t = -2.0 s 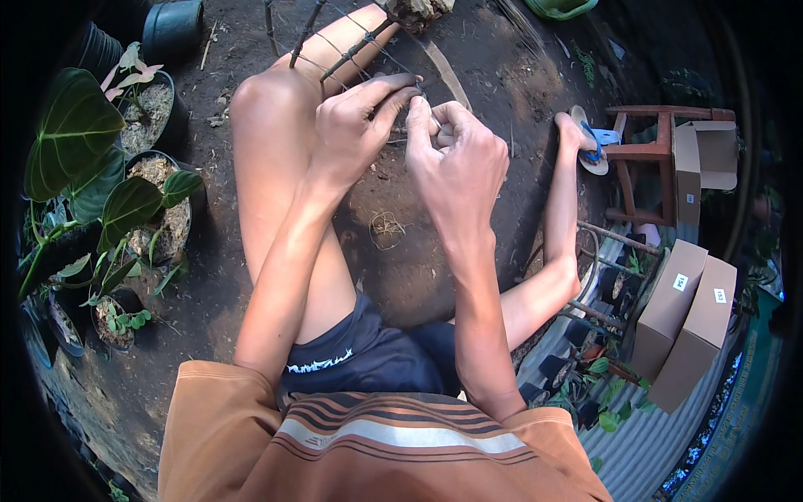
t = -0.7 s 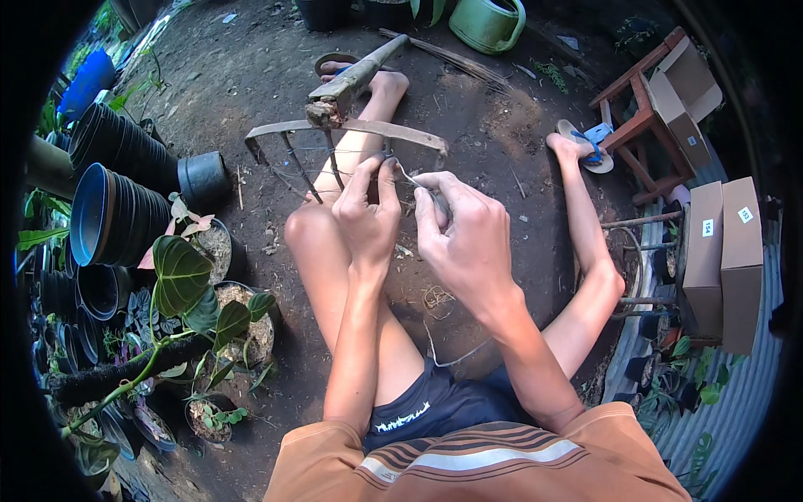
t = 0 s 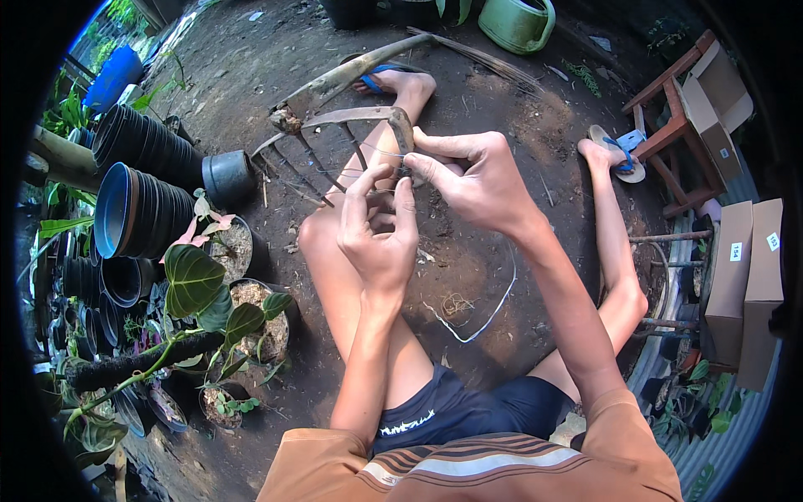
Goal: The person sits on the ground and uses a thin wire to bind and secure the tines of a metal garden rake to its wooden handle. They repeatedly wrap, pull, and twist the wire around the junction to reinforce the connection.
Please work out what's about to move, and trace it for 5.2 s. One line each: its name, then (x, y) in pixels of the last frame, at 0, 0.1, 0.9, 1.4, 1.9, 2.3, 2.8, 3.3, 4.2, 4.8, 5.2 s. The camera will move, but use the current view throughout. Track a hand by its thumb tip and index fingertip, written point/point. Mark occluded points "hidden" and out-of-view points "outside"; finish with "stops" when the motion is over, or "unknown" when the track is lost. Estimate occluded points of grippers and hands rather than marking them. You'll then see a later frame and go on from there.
thin metal wire: (483, 326) (485, 317) (500, 283) (482, 233) (381, 135) (377, 137) (382, 131) (383, 116) (410, 143) (416, 179) (426, 178)
left hand: (397, 181)/(373, 163) (405, 180)/(382, 159) (411, 154)/(403, 145) (396, 140)/(395, 132) (406, 145)/(383, 144) (407, 148)/(404, 137) (414, 147)/(411, 132) (407, 138)/(406, 128) (405, 129)/(409, 126) (422, 148)/(425, 142) (415, 148)/(418, 140)
right hand: (420, 162)/(414, 143) (417, 156)/(408, 140) (419, 136)/(398, 113) (409, 128)/(403, 125) (381, 122)/(363, 115) (377, 127)/(365, 105) (400, 133)/(398, 117) (394, 130)/(390, 125) (418, 137)/(429, 157) (403, 117)/(435, 155) (414, 152)/(435, 161)

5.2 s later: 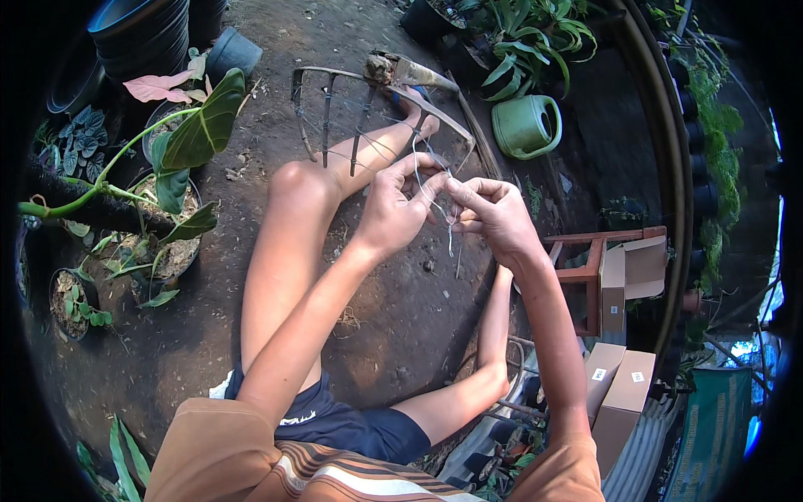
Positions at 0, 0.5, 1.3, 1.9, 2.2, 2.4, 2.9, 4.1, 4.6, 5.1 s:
metal garden rake with wooden handle: (366, 107) (358, 101) (362, 104) (366, 108) (368, 108) (369, 109) (367, 110) (373, 119) (378, 125) (365, 112)
thin metal wire: (434, 205) (418, 185) (413, 195) (421, 195) (415, 198) (416, 198) (417, 208) (405, 222) (423, 222) (420, 300)
left hand: (444, 178)/(446, 174) (440, 173)/(439, 161) (436, 183)/(436, 172) (439, 187)/(437, 171) (438, 189)/(435, 167) (439, 191)/(435, 174) (436, 197)/(431, 182) (425, 194)/(429, 193) (396, 191)/(410, 198) (359, 308)/(373, 319)
right hand: (448, 182)/(447, 197) (450, 187)/(455, 182) (440, 200)/(436, 187) (449, 210)/(439, 194) (445, 204)/(442, 202) (441, 200)/(445, 200) (452, 201)/(435, 202) (430, 225)/(427, 219) (437, 223)/(426, 222) (432, 205)/(424, 205)

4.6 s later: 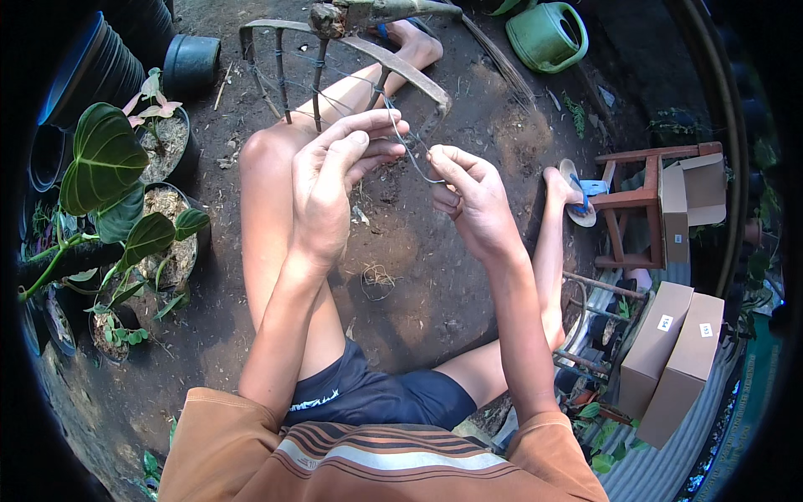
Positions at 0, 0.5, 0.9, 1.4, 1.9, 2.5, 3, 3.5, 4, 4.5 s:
metal garden rake with wooden handle: (320, 63) (303, 54) (311, 56) (311, 57) (320, 66) (317, 66) (321, 65) (322, 63) (317, 58) (315, 59)
thin metal wire: (412, 158) (435, 254) (392, 254) (379, 255) (388, 247) (393, 145) (405, 141) (407, 135) (409, 131) (402, 134)
left hand: (360, 130)/(384, 133) (369, 272)/(392, 280) (395, 149)/(393, 127) (400, 145)/(395, 138) (406, 173)/(398, 150) (392, 165)/(387, 158) (400, 161)/(393, 146) (403, 155)/(393, 146) (383, 151)/(379, 125) (389, 145)/(389, 138)
right hand: (434, 156)/(422, 158) (421, 135)/(413, 138) (424, 147)/(412, 152) (417, 154)/(402, 156) (407, 164)/(398, 163) (398, 148)/(392, 139) (397, 148)/(397, 140) (424, 157)/(408, 141) (419, 145)/(401, 149) (402, 145)/(392, 147)

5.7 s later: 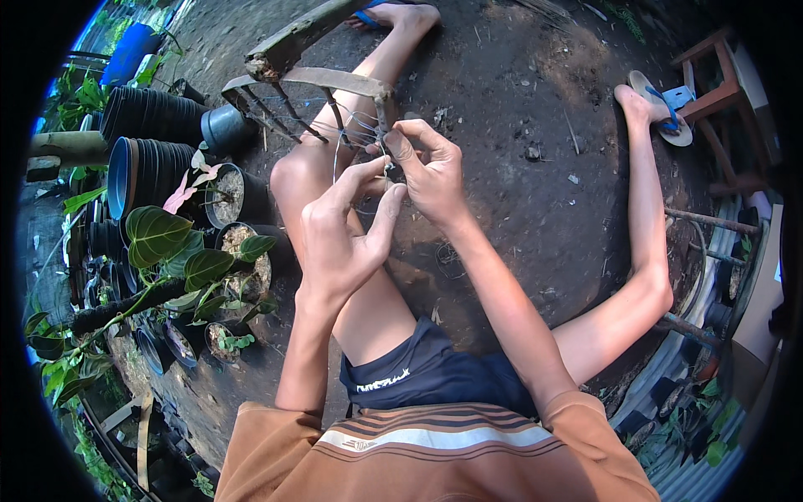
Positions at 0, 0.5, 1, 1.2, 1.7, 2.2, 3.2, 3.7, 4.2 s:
metal garden rake with wooden handle: (286, 100) (302, 98) (331, 92) (323, 97) (337, 96) (375, 98) (324, 107) (321, 108) (328, 110)
thin metal wire: (338, 153) (417, 187) (392, 192) (430, 190) (439, 248) (439, 267) (362, 180) (412, 164) (417, 169)
left hand: (393, 191)/(386, 170) (429, 233)/(425, 215) (434, 230)/(426, 203) (415, 229)/(423, 190) (430, 298)/(423, 260) (423, 290)/(427, 274) (410, 210)/(412, 164) (393, 157)/(398, 145) (404, 166)/(416, 159)
right hand: (387, 137)/(380, 133) (408, 144)/(404, 136) (434, 152)/(427, 135) (423, 155)/(428, 135) (399, 189)/(429, 151) (433, 189)/(435, 167) (416, 189)/(422, 157) (418, 181)/(421, 150) (417, 194)/(423, 164)

